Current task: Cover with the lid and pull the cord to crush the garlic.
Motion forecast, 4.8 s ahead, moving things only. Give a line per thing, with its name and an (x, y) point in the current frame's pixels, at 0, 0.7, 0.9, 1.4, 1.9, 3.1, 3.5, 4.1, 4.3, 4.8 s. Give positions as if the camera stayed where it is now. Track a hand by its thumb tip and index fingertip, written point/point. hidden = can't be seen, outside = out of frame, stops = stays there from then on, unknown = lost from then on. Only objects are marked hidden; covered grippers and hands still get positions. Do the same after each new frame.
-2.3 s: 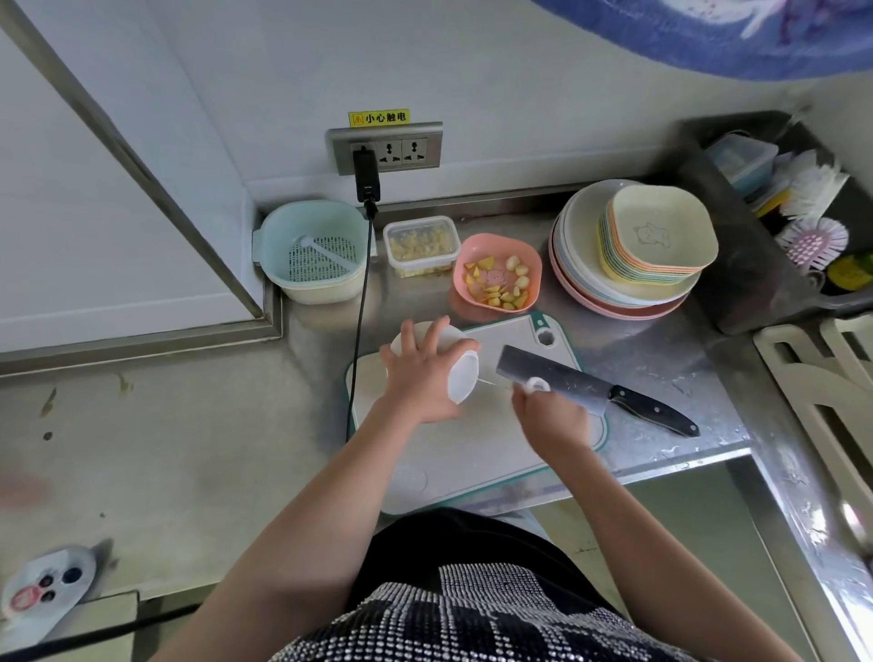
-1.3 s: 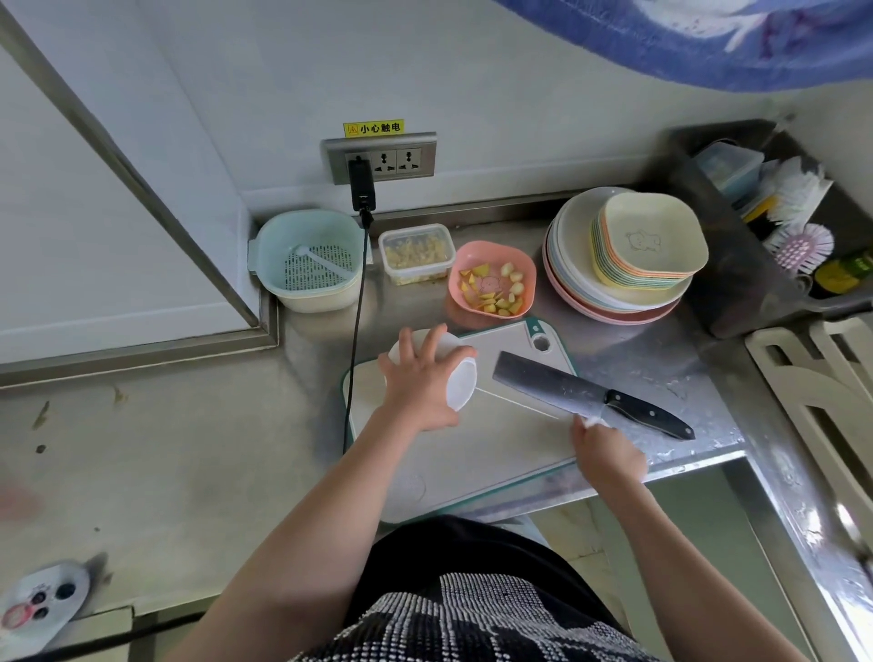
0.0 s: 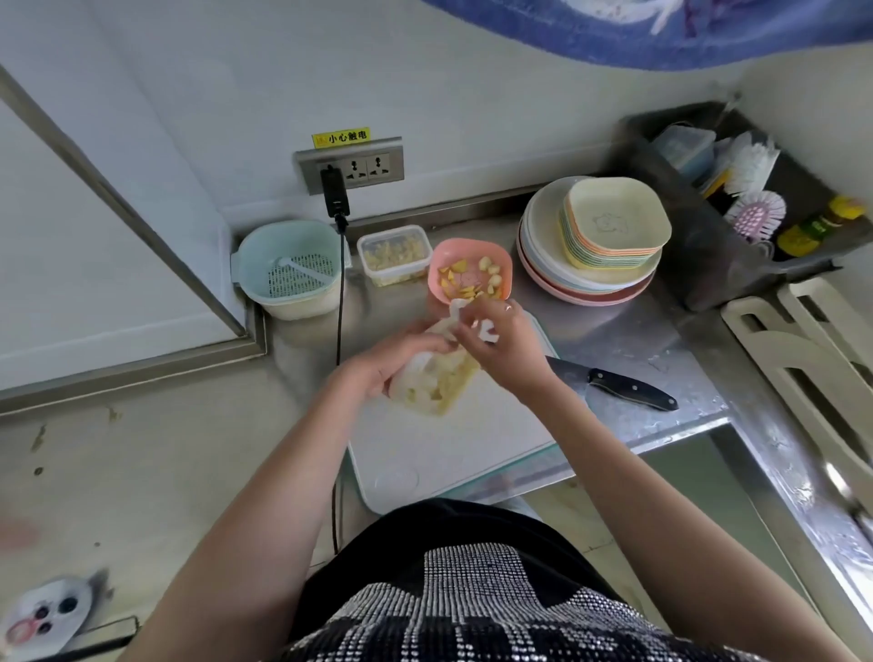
white garlic chopper lid: (447, 338) (493, 304) (506, 293) (528, 288) (493, 291) (451, 322) (446, 335) (459, 343) (445, 350) (422, 366)
clear garlic chopper bowl: (431, 377) (487, 317) (505, 321) (517, 318) (485, 328) (446, 355) (427, 333) (437, 332) hidden hidden
white pull-cord ring: (480, 328) hidden hidden hidden (514, 264) (487, 334) (472, 357) hidden hidden hidden
left hand: (460, 348)/(457, 334) (495, 367)/(465, 296) (519, 366)/(462, 283) (515, 371)/(480, 281) (448, 326)/(451, 264) (464, 332)/(440, 286) (449, 339)/(440, 300) (457, 343)/(458, 314) (448, 350)/(448, 337) (418, 339)/(408, 336)
right hand: (451, 326)/(462, 327) (540, 295)/(508, 297) (530, 318)/(505, 301) (535, 310)/(510, 297) (530, 290)/(519, 276) (472, 367)/(485, 372) (455, 371)/(477, 348) (462, 374)/(464, 373) (452, 385)/(455, 394) (523, 396)/(527, 413)

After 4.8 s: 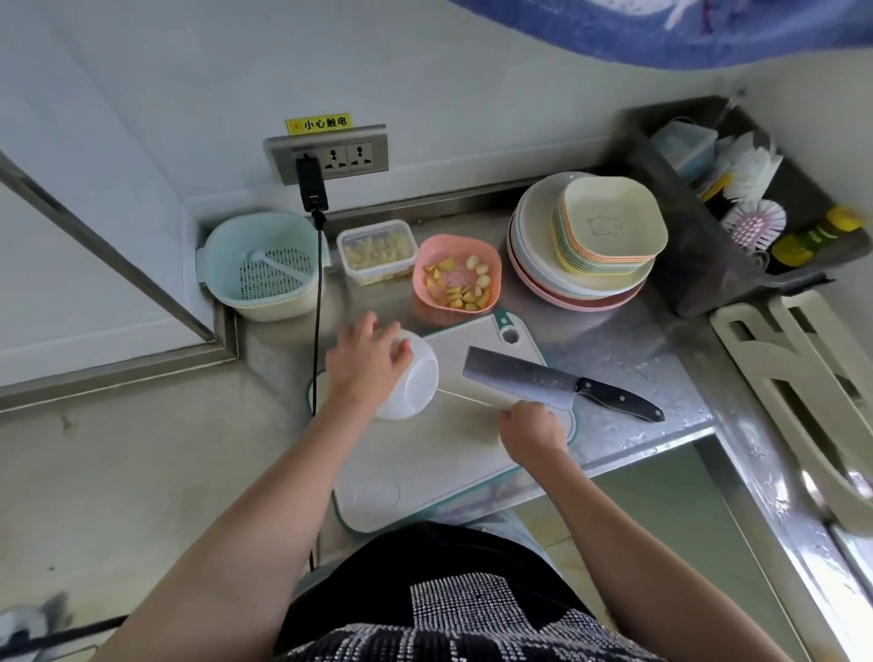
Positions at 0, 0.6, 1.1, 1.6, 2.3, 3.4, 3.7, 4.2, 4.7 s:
white garlic chopper lid: (405, 375) (405, 374) (406, 374) (399, 374) (431, 397) (416, 377) (419, 380) (429, 380) (437, 381)
white pull-cord ring: hidden hidden hidden hidden hidden hidden (585, 362) (617, 360) (521, 390)
left hand: (401, 348)/(391, 343) (428, 420)/(437, 349) (430, 419)/(436, 350) (432, 413)/(426, 344) (473, 428)/(456, 365) (451, 403)/(442, 337) (459, 410)/(444, 343) (468, 413)/(455, 343) (468, 412)/(467, 345)
right hand: (509, 408)/(513, 423) (481, 394)/(487, 413) (450, 409)/(467, 426) (587, 405)/(596, 420) (487, 389)/(464, 357) (490, 361)/(506, 370) (585, 342)/(591, 359) (621, 343)/(624, 350) (505, 364)/(514, 370)

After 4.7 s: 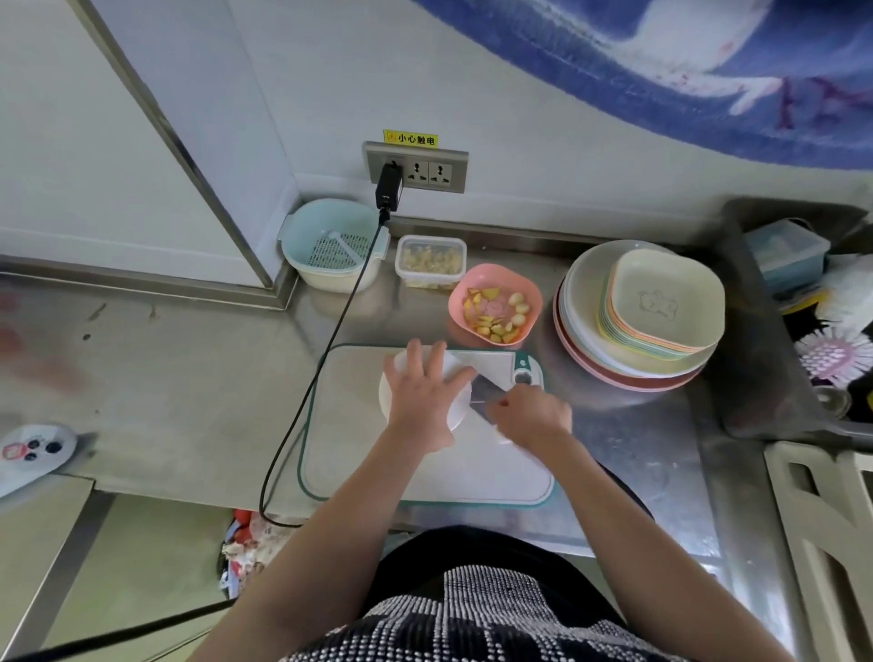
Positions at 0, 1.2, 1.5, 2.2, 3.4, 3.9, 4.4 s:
white garlic chopper lid: (426, 389) (416, 392) (415, 393) (404, 397) (404, 393) (398, 392) (411, 365)
white pull-cord ring: (503, 431) (533, 433) (492, 421) (458, 443) (598, 454) (578, 405) (568, 413)
left hand: (443, 429)/(466, 368) (436, 437)/(458, 374) (435, 433)/(458, 375) (430, 431)/(447, 375) (423, 434)/(442, 369) (423, 431)/(436, 367) (432, 409)/(448, 351)
right hand: (495, 399)/(506, 410) (538, 408)/(540, 433) (482, 404)/(496, 414) (439, 408)/(446, 437) (597, 418)/(606, 438) (544, 398)/(553, 421) (474, 394)/(490, 415)

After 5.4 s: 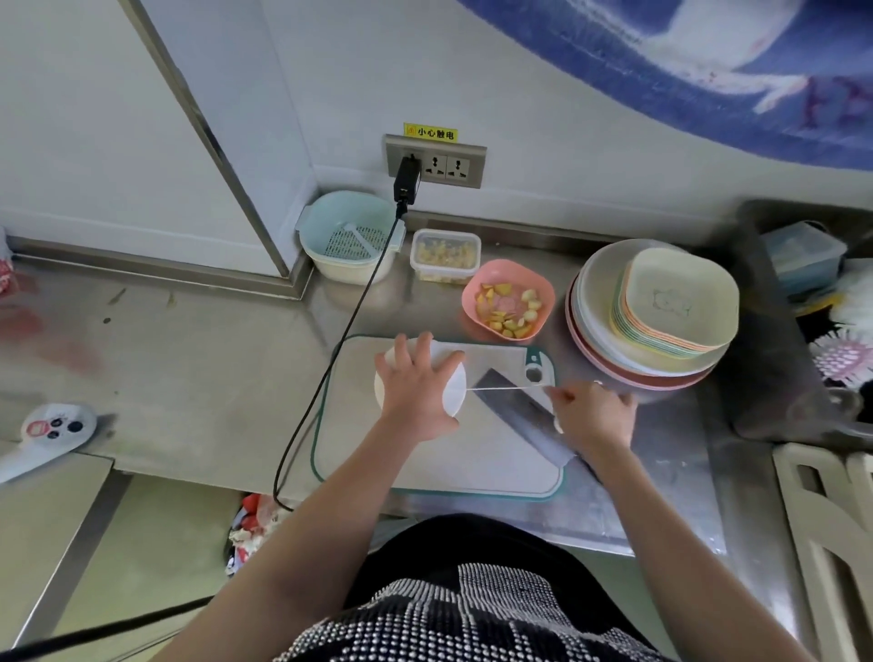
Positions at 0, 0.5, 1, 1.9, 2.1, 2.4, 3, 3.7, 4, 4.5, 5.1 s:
white garlic chopper lid: (421, 381) (413, 381) (411, 384) (423, 382) (422, 385) (419, 382) (419, 384) (416, 381) (422, 389) (419, 396) (480, 273)
white pull-cord ring: (561, 422) (589, 436) hidden hidden hidden (620, 434) (588, 443) (586, 452) (474, 398) hidden hidden
left hand: (449, 418)/(458, 353) (441, 418)/(447, 353) (437, 425)/(442, 355) (444, 420)/(457, 356) (447, 418)/(460, 354) (445, 418)/(453, 354) (447, 420)/(455, 354) (443, 422)/(451, 355) (447, 430)/(457, 362) (422, 443)/(452, 352) (428, 247)/(435, 254)
right hand: (557, 387)/(566, 418) (595, 394)/(598, 425) (475, 395)/(500, 423) (545, 390)/(554, 420) (518, 387)/(530, 416) (632, 391)/(631, 428) (596, 395)/(599, 424) (580, 407)/(589, 440) (455, 403)/(470, 374) (457, 381)/(454, 374) (501, 276)/(468, 273)

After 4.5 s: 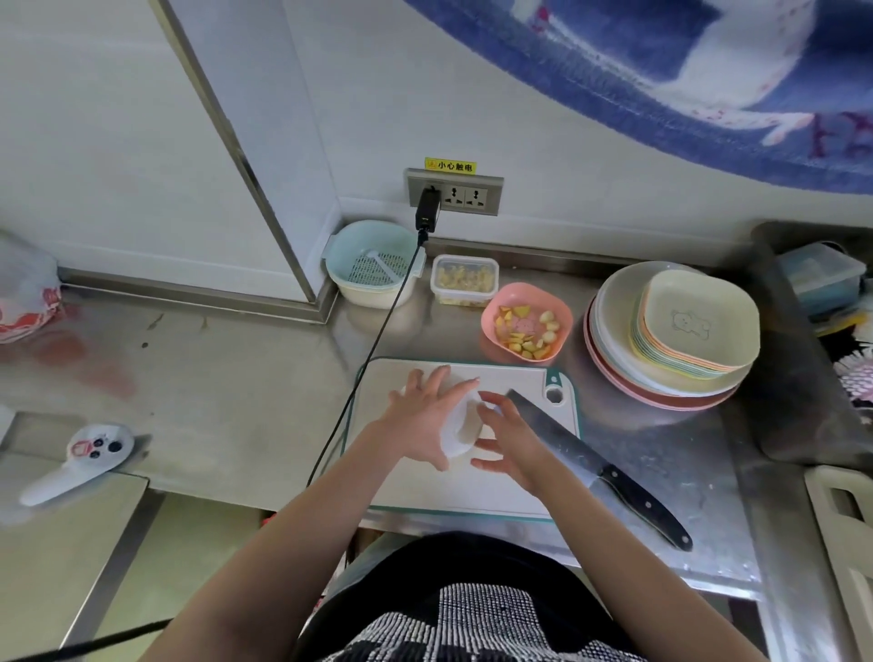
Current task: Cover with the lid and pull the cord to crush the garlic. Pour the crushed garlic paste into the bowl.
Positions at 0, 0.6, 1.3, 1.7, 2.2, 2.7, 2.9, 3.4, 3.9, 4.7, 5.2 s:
white garlic chopper lid: (442, 416) (507, 297) (458, 346) (447, 390) (406, 382) (410, 377) (409, 379) (403, 372) (396, 371) stops
clear garlic chopper bowl: hidden (490, 332) (451, 376) (438, 416) hidden hidden hidden hidden hidden hidden hidden
small clear rectangular container: (465, 280) (465, 280) (465, 280) (465, 280) (465, 280) (465, 280) (454, 290) (445, 315) (478, 392) (504, 374) (469, 295)
left hand: (445, 464)/(474, 374) (453, 274)/(459, 280) (445, 335)/(441, 325) (438, 392)/(428, 359) (427, 411)/(438, 340) (436, 400)/(430, 335) (438, 400)/(430, 335) (438, 373)/(402, 300) (473, 441)/(451, 384) (485, 407)/(490, 344) (469, 331)/(439, 285)
right hand: (479, 402)/(476, 395) (523, 300)/(490, 297) (491, 317)/(467, 327) (445, 382)/(470, 365) (462, 333)/(466, 310) (456, 311)/(459, 245) (449, 317)/(465, 263) (439, 336)/(457, 282) (469, 422)/(470, 375) (493, 414)/(521, 329) (577, 380)/(601, 340)

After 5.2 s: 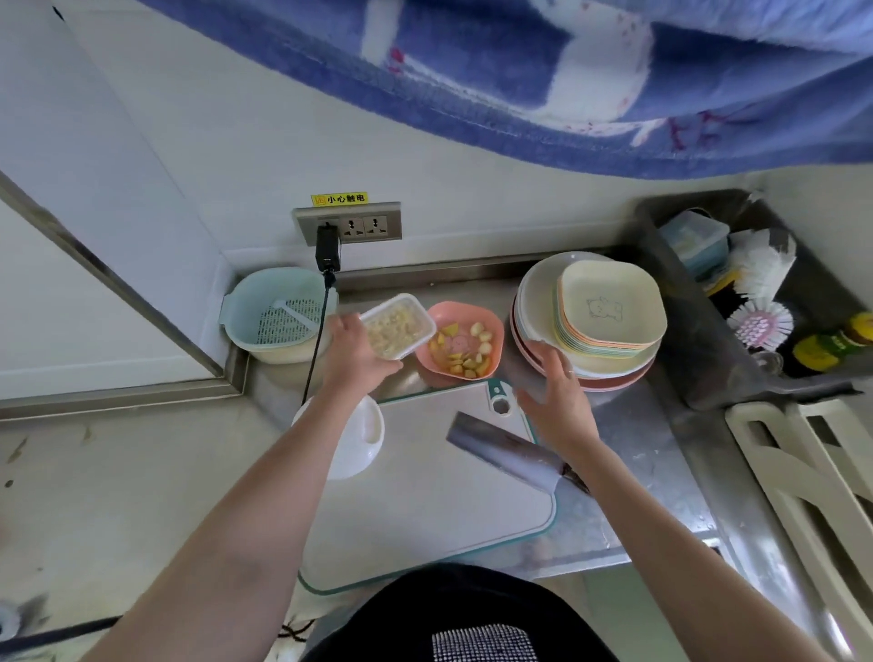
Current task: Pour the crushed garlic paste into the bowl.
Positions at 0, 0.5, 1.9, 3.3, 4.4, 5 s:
white garlic chopper lid: (341, 435) (341, 435) (341, 435) (318, 417) (357, 418) (398, 382)
clear garlic chopper bowl: hidden hidden hidden hidden (359, 468) (365, 440)
cream square dish with bear print: (612, 303) (612, 303) (458, 423) (411, 473) (362, 516) (362, 516)
left hand: (403, 367)/(360, 326) (401, 348)/(340, 326) (438, 434)/(424, 406) (354, 452)/(310, 381) (331, 399)/(385, 401) (312, 410)/(384, 415)
right hand: (519, 391)/(532, 345) (548, 372)/(560, 336) (475, 395)/(490, 355) (446, 463)/(443, 410) (314, 448)/(354, 367) (392, 361)/(387, 313)

